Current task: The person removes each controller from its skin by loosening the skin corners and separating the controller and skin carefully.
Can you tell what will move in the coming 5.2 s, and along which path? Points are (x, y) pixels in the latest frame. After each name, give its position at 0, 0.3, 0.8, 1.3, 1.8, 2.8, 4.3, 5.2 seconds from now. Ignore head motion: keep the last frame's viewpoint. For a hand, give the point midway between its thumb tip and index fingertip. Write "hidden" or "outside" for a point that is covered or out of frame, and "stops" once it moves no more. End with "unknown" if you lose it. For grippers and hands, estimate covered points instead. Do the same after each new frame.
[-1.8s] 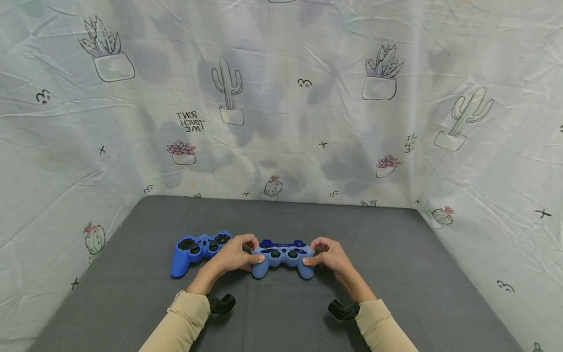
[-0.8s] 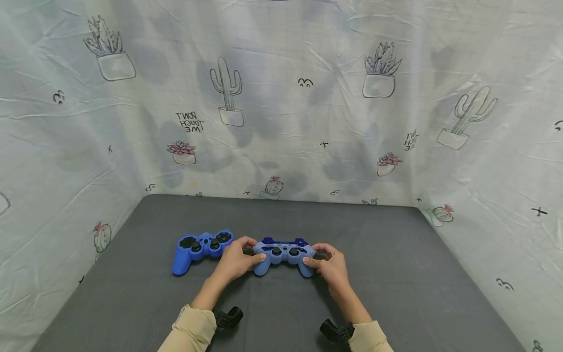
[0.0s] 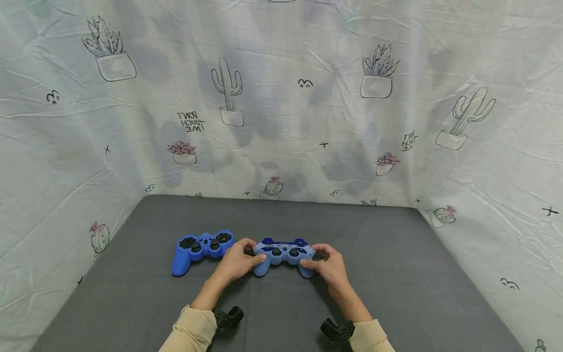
left hand: (258, 255) (258, 256) (258, 255) (259, 257) (259, 257) (259, 255) (277, 244) (282, 247)
right hand: (304, 257) (303, 259) (304, 260) (305, 259) (306, 261) (306, 259) (303, 243) (295, 244)

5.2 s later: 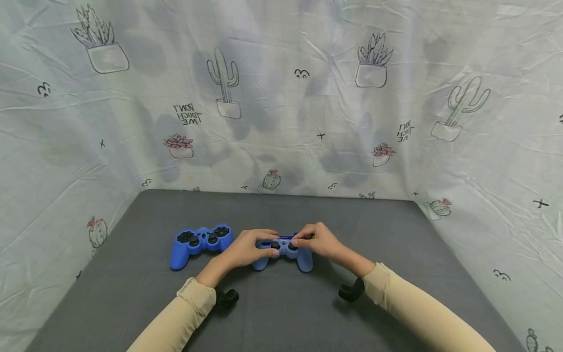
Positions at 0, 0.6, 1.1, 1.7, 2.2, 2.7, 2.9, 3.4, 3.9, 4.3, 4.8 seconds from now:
right hand: (290, 243) (291, 242) (290, 242) (291, 245) (289, 249) (288, 254) (288, 256) (290, 252) (292, 252) (293, 248) (286, 246)

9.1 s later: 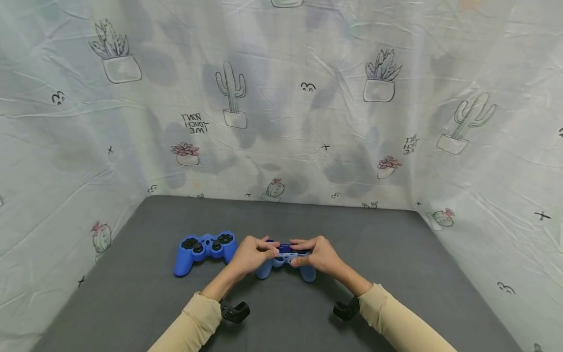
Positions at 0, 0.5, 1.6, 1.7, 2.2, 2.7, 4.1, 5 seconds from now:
left hand: (276, 254) (276, 257) (277, 254) (277, 255) (277, 254) (276, 255) (260, 265) (257, 258)
right hand: (287, 256) (287, 257) (286, 257) (286, 256) (286, 256) (288, 255) (305, 265) (301, 261)

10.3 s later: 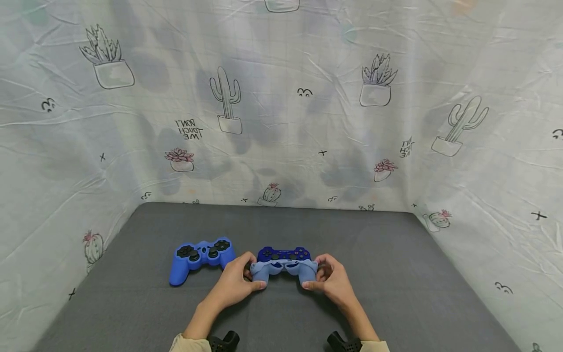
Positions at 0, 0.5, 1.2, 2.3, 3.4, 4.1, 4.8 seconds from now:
dark blue game controller: (284, 257) (285, 258) (284, 259) (280, 265) (281, 266) (278, 266) (274, 267)
light blue silicone controller skin: (284, 267) (285, 269) (285, 272) (280, 278) (281, 282) (281, 289) (280, 291)
left hand: (257, 279) (258, 284) (257, 288) (251, 292) (252, 293) (255, 297) (257, 295)
right hand: (307, 277) (307, 279) (307, 281) (303, 287) (303, 292) (303, 296) (301, 302)

